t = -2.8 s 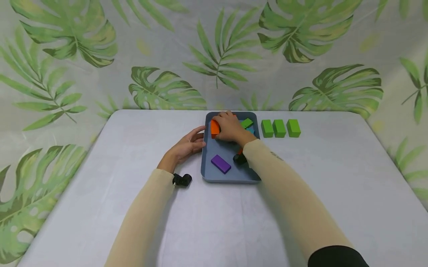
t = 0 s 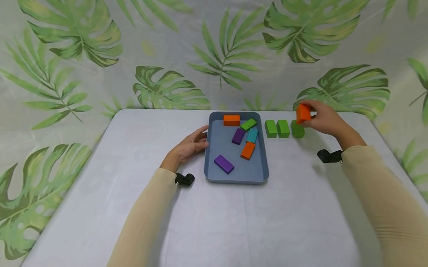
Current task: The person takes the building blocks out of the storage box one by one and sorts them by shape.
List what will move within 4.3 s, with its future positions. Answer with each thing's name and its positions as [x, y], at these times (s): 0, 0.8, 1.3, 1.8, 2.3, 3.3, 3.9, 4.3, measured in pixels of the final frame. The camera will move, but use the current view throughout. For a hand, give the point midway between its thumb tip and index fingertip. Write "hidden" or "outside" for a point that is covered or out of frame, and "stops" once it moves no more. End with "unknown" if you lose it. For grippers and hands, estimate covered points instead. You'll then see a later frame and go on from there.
thick orange block: [303, 113] [316, 125] [313, 128] stops
right hand: [302, 114] [315, 124] [312, 127] [309, 128] [309, 128] [284, 111] [244, 119] [237, 122]

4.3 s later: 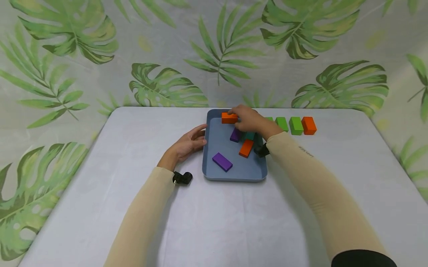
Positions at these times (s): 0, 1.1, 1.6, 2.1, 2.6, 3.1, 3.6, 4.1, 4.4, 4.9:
thick orange block: [229, 118] [229, 118] [229, 121] [227, 123] [224, 124] [225, 125] [226, 121] [223, 125] [231, 127] [258, 134]
right hand: [235, 120] [235, 120] [235, 122] [231, 122] [225, 122] [226, 123] [227, 121] [224, 125] [229, 127] [258, 134]

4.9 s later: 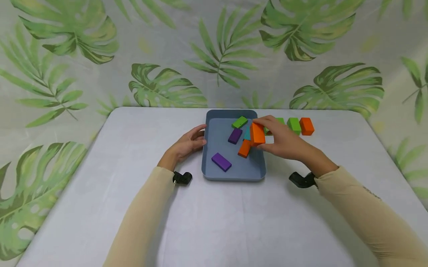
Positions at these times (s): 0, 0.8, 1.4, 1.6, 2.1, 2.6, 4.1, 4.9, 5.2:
thick orange block: [257, 134] [306, 125] [331, 125] [327, 125] [323, 126] stops
right hand: [257, 134] [306, 125] [330, 124] [326, 124] [323, 125] [321, 125] [327, 104] [276, 110] [250, 122]

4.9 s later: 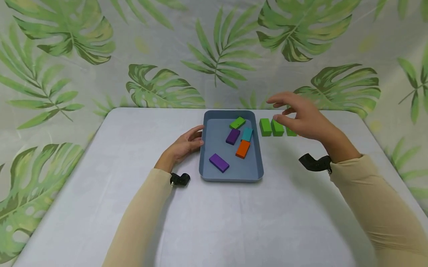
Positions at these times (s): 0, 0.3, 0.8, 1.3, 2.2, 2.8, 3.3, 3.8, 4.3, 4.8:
flat purple block: [219, 163] [219, 163] [219, 163] [219, 163] [219, 164] [217, 160] [214, 154] [229, 136] [268, 130] [281, 143]
right hand: [273, 111] [247, 122] [218, 142] [214, 150] [219, 166] [218, 159] [216, 152] [230, 136] [267, 131] [281, 143]

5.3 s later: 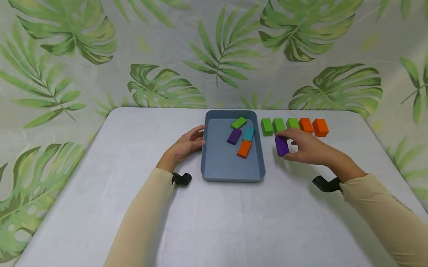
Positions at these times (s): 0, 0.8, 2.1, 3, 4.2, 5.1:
flat purple block: [282, 146] [275, 150] stops
right hand: [281, 146] [275, 149] [273, 151] [273, 141] [234, 135] [229, 137]

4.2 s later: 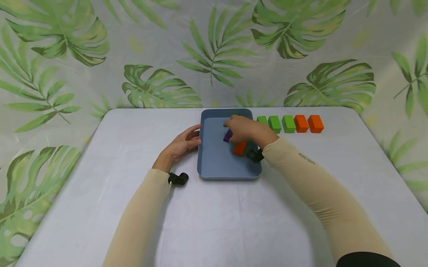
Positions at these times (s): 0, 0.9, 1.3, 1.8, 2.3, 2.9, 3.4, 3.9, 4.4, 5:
flat dark purple block: [228, 136] [224, 135] [223, 138] [223, 136] [227, 134] [266, 132] [294, 138] [294, 141] [287, 149] [284, 148]
right hand: [229, 134] [224, 136] [223, 138] [222, 137] [226, 133] [263, 133] [291, 139] [292, 143] [286, 149] [283, 148]

